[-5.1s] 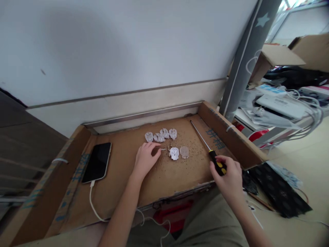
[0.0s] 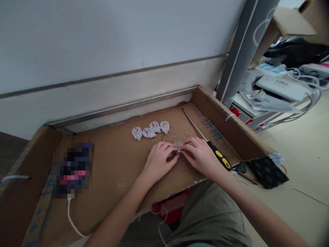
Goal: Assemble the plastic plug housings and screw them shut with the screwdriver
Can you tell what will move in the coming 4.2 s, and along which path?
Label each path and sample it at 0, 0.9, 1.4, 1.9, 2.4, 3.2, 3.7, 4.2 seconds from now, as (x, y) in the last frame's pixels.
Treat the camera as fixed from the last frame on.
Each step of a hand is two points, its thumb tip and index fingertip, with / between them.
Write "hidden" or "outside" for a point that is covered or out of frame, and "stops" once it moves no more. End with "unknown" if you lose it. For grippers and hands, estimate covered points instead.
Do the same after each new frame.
black and yellow screwdriver: (210, 144) (210, 144) (210, 144) (210, 144) (210, 144) (210, 144) (209, 146) (228, 131)
right hand: (183, 152)/(182, 150) (182, 150)/(181, 148) (184, 151)/(181, 149) (183, 152)/(185, 150) (183, 152)/(182, 149) (182, 150)/(183, 149) (214, 165)/(209, 149) (248, 145)/(278, 119)

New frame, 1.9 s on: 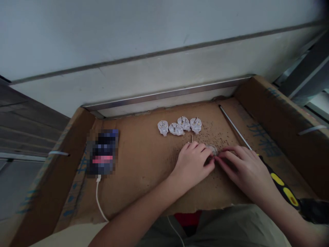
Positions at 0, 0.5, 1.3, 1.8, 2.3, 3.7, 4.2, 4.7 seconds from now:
black and yellow screwdriver: (260, 158) (260, 158) (260, 158) (258, 160) outside (270, 165) stops
black cable: hidden hidden hidden hidden hidden (187, 226) outside outside
left hand: (212, 159)/(210, 158) (213, 160)/(210, 157) (213, 160)/(211, 157) (212, 159)/(215, 155) (214, 157)/(215, 155) (163, 202)/(162, 200) (183, 246)/(186, 240) (197, 246)/(201, 231)
right hand: (218, 160)/(220, 157) (219, 160)/(217, 155) (218, 157)/(218, 155) (265, 188)/(260, 165) unknown

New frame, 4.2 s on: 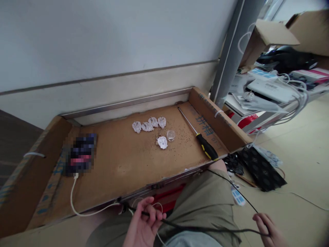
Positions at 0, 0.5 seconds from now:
black cable: (193, 228) (175, 229)
left hand: (149, 203)/(152, 201) (149, 182)/(159, 185)
right hand: (256, 219)/(255, 221) (255, 206)/(250, 202)

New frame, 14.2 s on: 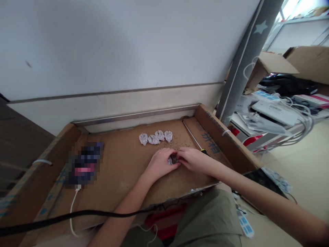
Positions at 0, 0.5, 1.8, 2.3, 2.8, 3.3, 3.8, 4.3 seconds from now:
black and yellow screwdriver: (203, 151) (203, 151) (203, 151) (203, 151) (203, 151) (213, 143) (238, 133) (225, 136)
right hand: (179, 162)/(180, 160) (179, 161)/(180, 159) (184, 161)/(181, 159) (181, 160)/(184, 159) (187, 165)/(185, 157) (222, 157)/(223, 145) (285, 93)/(259, 113) (269, 90)/(248, 113)

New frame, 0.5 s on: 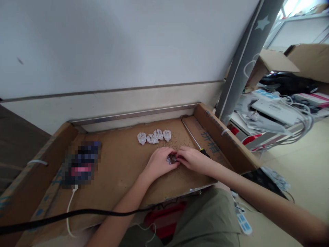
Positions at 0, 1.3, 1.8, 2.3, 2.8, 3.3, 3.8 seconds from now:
black and yellow screwdriver: (203, 151) (203, 151) (203, 151) (203, 151) (212, 142) (238, 133) (225, 136)
right hand: (178, 160)/(178, 158) (182, 160)/(180, 158) (180, 159)/(182, 158) (186, 165)/(184, 156) (221, 156)/(222, 144) (290, 90)/(261, 112) (272, 87)/(249, 112)

